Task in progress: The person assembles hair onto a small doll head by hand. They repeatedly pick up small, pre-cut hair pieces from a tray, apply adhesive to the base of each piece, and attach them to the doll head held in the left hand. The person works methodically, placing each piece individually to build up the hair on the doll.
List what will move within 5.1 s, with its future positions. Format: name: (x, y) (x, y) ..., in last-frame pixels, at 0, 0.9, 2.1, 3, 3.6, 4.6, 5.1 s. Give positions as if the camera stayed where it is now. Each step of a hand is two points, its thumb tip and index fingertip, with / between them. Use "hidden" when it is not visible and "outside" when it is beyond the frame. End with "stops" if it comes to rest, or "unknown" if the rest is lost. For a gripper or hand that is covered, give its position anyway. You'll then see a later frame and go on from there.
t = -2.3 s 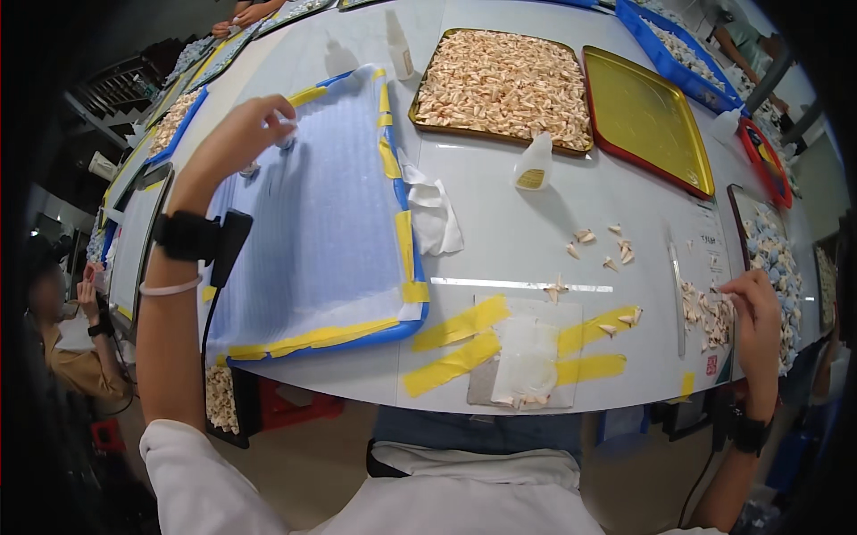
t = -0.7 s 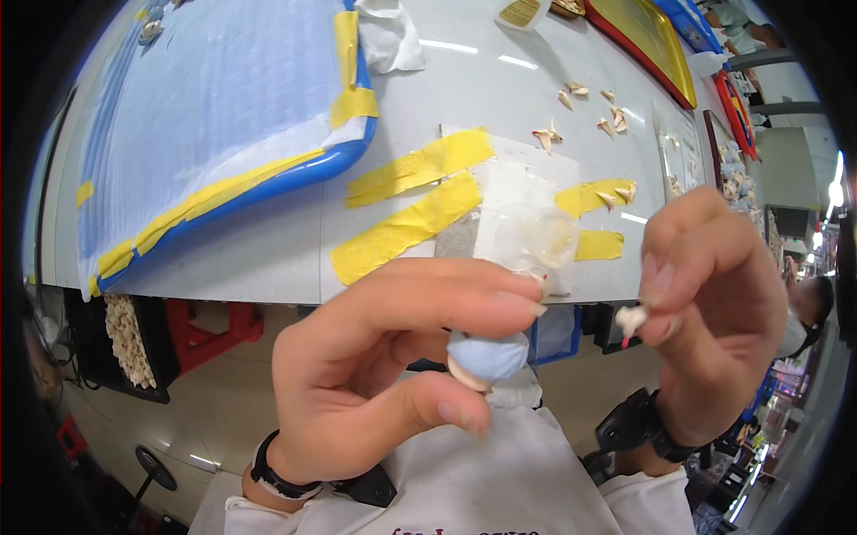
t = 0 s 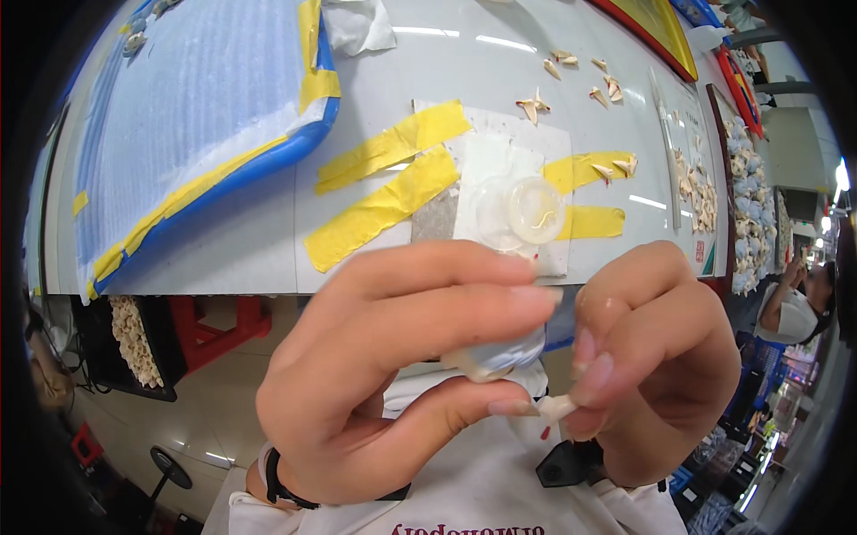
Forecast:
doll head with blue hair: (495, 356) (410, 329) hidden (409, 321) (406, 315) (429, 308) (464, 318)
small pointed cream piece with red tip: (553, 408) (429, 356) (493, 360) (378, 347) (366, 327) (388, 311) (424, 323)
small pointed cream piece with red tip: (603, 171) (603, 171) (603, 171) (591, 168) hidden (561, 214) (560, 211)
small pointed cream piece with red tip: (623, 166) (623, 166) (643, 183) (651, 180) stops
left hand: (516, 410)/(504, 297) (478, 416)/(392, 298) (470, 345)/(471, 310) (465, 375)/(398, 278) (463, 388)/(402, 280) (461, 394)/(411, 260) (499, 382)/(429, 242)
right hand: (549, 406)/(610, 374) (703, 195)/(717, 168) (655, 193)/(656, 175) (607, 176)/(616, 165) (689, 200)/(683, 202) (596, 225)/(596, 205) (604, 248)/(643, 221)

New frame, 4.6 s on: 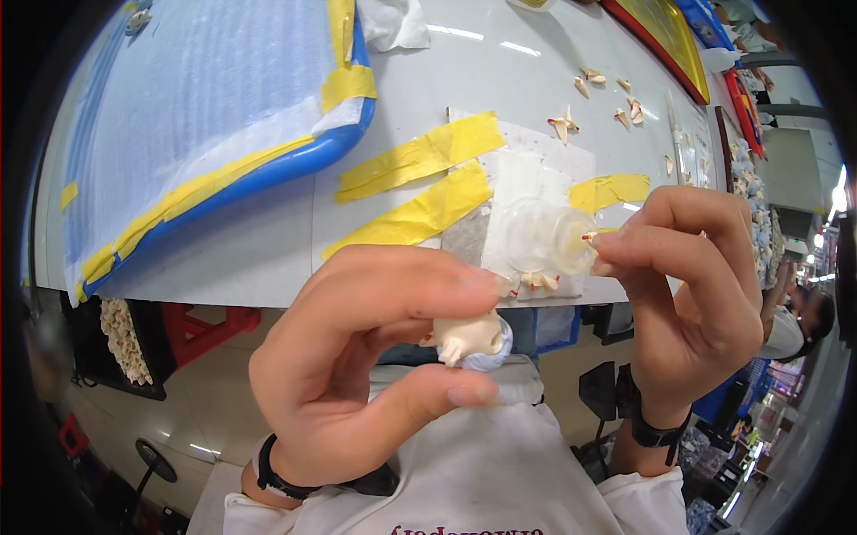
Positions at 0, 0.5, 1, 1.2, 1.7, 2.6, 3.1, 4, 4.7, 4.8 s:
doll head with blue hair: (471, 338) (507, 348) (493, 350) (501, 354) (512, 379) (762, 237) hidden hidden hidden hidden
doll head with blue hair: (138, 21) (138, 21) (138, 21) (138, 21) (138, 21) (138, 21) (138, 21) hidden (341, 282) (370, 278)
small pointed cream piece with red tip: (428, 340) (466, 354) (454, 357) (458, 359) (471, 386) hidden hidden hidden hidden hidden
small pointed cream piece with red tip: (591, 241) (597, 242) (593, 235) (620, 257) (538, 376) hidden hidden hidden hidden hidden
left hand: (501, 422)/(452, 286) (542, 413)/(467, 265) (526, 422)/(459, 281) (537, 430)/(468, 285) (528, 485)/(481, 325) (379, 349)/(376, 299) (63, 245)/(59, 209) unknown
right hand: (619, 252)/(626, 236) (635, 282)/(671, 259) (631, 243)/(643, 234) (631, 263)/(655, 256) (566, 362)/(584, 364) (759, 247)/(765, 229) (716, 217)/(719, 206) (720, 224)/(721, 216) (728, 246)/(726, 244) (738, 242)/(734, 246)

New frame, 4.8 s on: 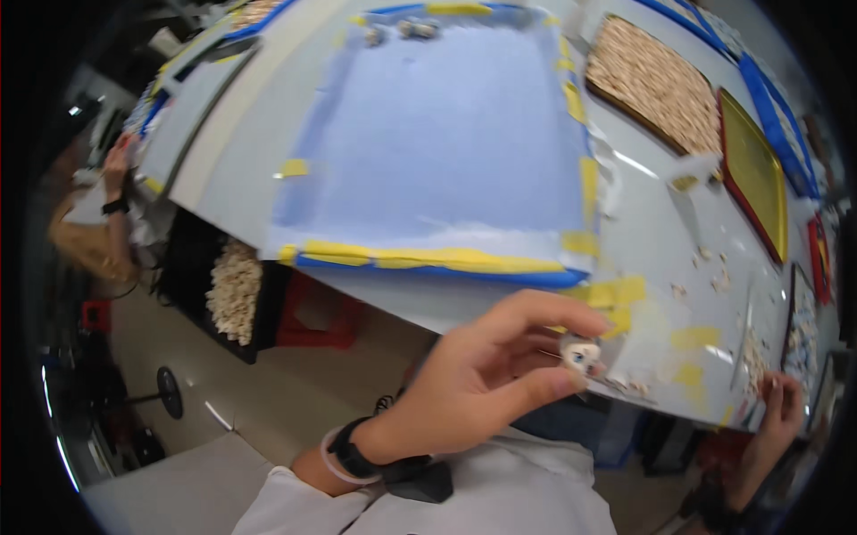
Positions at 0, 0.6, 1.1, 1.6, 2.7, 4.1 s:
doll head with blue hair: (580, 356) (581, 387) (574, 386) (570, 386) (607, 427) (585, 380)
small pointed cream piece with red tip: hidden hidden (723, 366) (727, 355) (629, 445) (584, 386)
left hand: (575, 384)/(590, 319) (593, 422)/(587, 363) (581, 443)/(574, 363) (584, 443)/(581, 360) (606, 469)/(613, 398) (605, 425)/(584, 343)
right hand: (777, 382)/(774, 385) (744, 382)/(764, 371) (719, 373)/(735, 359) (728, 352)/(739, 341) (625, 445)/(654, 434) (742, 397)/(747, 382)

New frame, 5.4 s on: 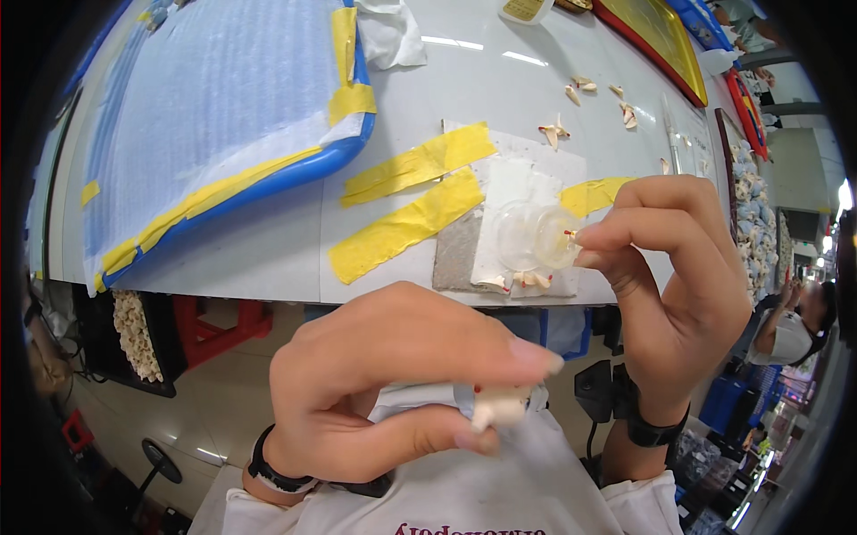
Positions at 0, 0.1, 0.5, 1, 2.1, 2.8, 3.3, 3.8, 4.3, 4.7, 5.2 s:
doll head with blue hair: (495, 400) (487, 412) (484, 368) (484, 375) hidden hidden hidden hidden hidden hidden hidden
doll head with blue hair: hidden hidden hidden hidden hidden outside (247, 325) (459, 350) (497, 360) (513, 394) (406, 331)
small pointed cream piece with red tip: (573, 235) (589, 237) (552, 394) (513, 385) hidden hidden hidden hidden hidden hidden hidden
small pointed cream piece with red tip: hidden hidden hidden hidden hidden hidden (692, 194) (578, 241) (543, 415) (533, 397) (422, 348)
left hand: (485, 449)/(490, 362) (481, 441)/(478, 378) (498, 448)/(432, 314) (500, 443)/(451, 326) (91, 150)/(99, 114) outside (264, 402)/(221, 263) (465, 422)/(465, 311) (507, 435)/(502, 323) (517, 420)/(509, 351) (457, 381)/(403, 282)
right hand: (598, 245)/(613, 233) (596, 249)/(627, 238) (538, 429)/(608, 376) (506, 415)/(571, 360) (706, 183)/(707, 165) (760, 212)/(760, 202) (700, 194)/(716, 178) (599, 242)/(618, 220) (542, 409)/(594, 388) (536, 372)/(573, 395) (663, 158)/(667, 132)

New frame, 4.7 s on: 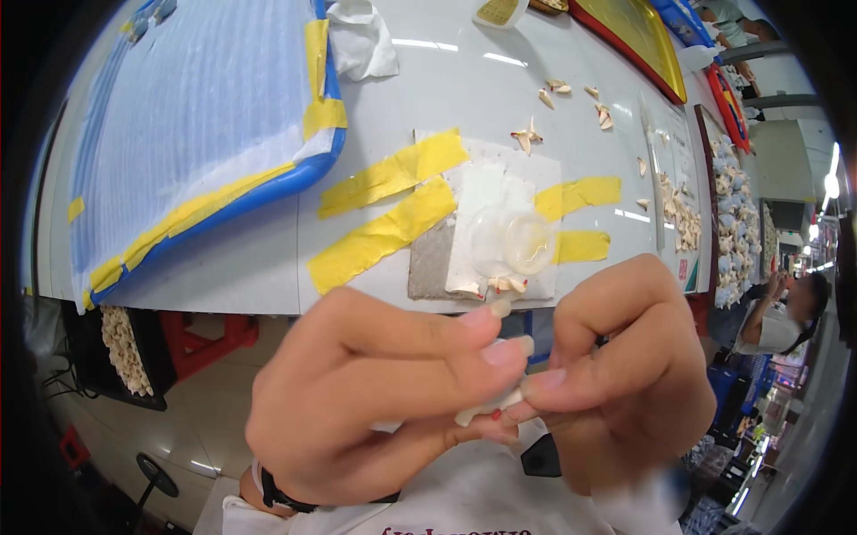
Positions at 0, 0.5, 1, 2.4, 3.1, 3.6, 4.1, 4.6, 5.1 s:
doll head with blue hair: (490, 397) (383, 340) (402, 340) (402, 324) (474, 368) (499, 374) (750, 233) hidden hidden
small pointed cream piece with red tip: (509, 400) (399, 355) hidden hidden (436, 379) hidden hidden hidden hidden
small pointed cream piece with red tip: hidden hidden hidden (544, 238) (516, 355) (527, 375) hidden hidden hidden
left hand: (497, 422)/(483, 357) (436, 386)/(377, 292) (438, 372)/(406, 301) (438, 396)/(414, 328) (516, 463)/(445, 293) (503, 406)/(477, 343) (344, 313)/(320, 243) (118, 73)/(128, 49) (142, 44)/(152, 21)
right hand: (512, 375)/(547, 397) (639, 156)/(642, 130) (580, 110)/(584, 104) (584, 243)/(590, 229) (523, 374)/(555, 343) (532, 400)/(565, 353) (749, 241)/(750, 230) (749, 243)/(756, 222) (666, 156)/(672, 149)

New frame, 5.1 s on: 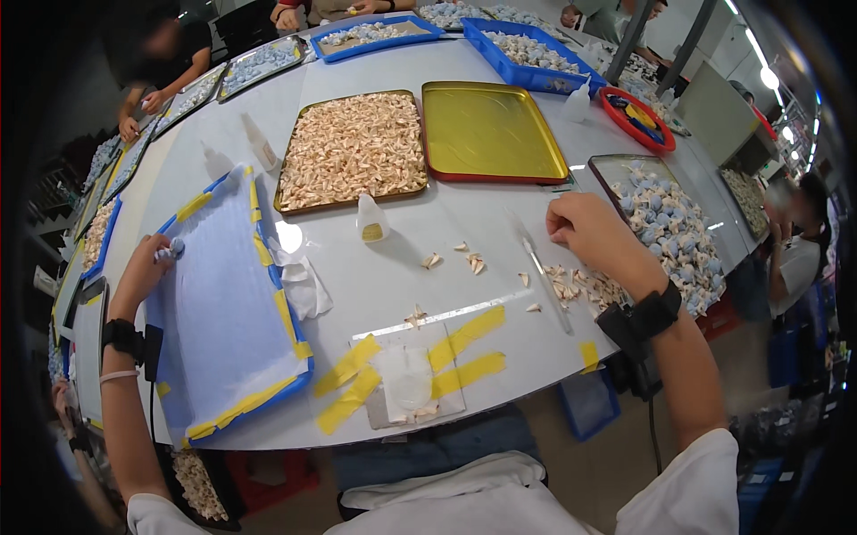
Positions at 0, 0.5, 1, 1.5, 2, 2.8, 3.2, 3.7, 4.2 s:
doll head with blue hair: (163, 254) (179, 393) (351, 445) (353, 444) (374, 444) (373, 456) (342, 442) (342, 435) (351, 443)
small pointed cream piece with red tip: hidden hidden hidden (451, 368) (420, 388) (389, 460) (349, 454) (338, 444) hidden
small pointed cream piece with red tip: hidden hidden (423, 311) (423, 311) (423, 311) (423, 311) (427, 314) (447, 356) (475, 416)
left hand: (166, 265)/(166, 247) (186, 410)/(183, 377) (356, 466)/(353, 430) (354, 462)/(353, 422) (392, 483)/(366, 426) (399, 474)/(355, 436) (379, 472)/(332, 424) (366, 466)/(327, 408) (377, 468)/(340, 423)
right hand: (560, 242)/(563, 232) (600, 239)/(596, 235) (629, 296)/(625, 291) (467, 371)/(453, 357) (438, 391)/(428, 382) (449, 410)/(445, 396) (449, 300)/(436, 292) (515, 340)/(513, 320) (481, 417)/(490, 400)

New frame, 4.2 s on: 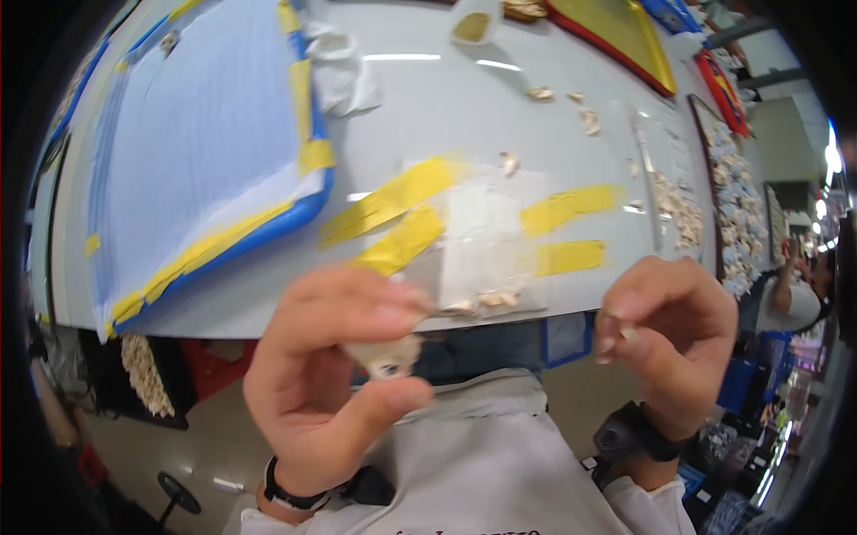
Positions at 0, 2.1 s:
doll head with blue hair: (386, 354) (461, 397)
small pointed cream piece with red tip: (625, 332) (483, 393)
left hand: (429, 406)/(363, 308) (489, 481)/(432, 345)
right hand: (630, 333)/(631, 309) (502, 396)/(513, 395)

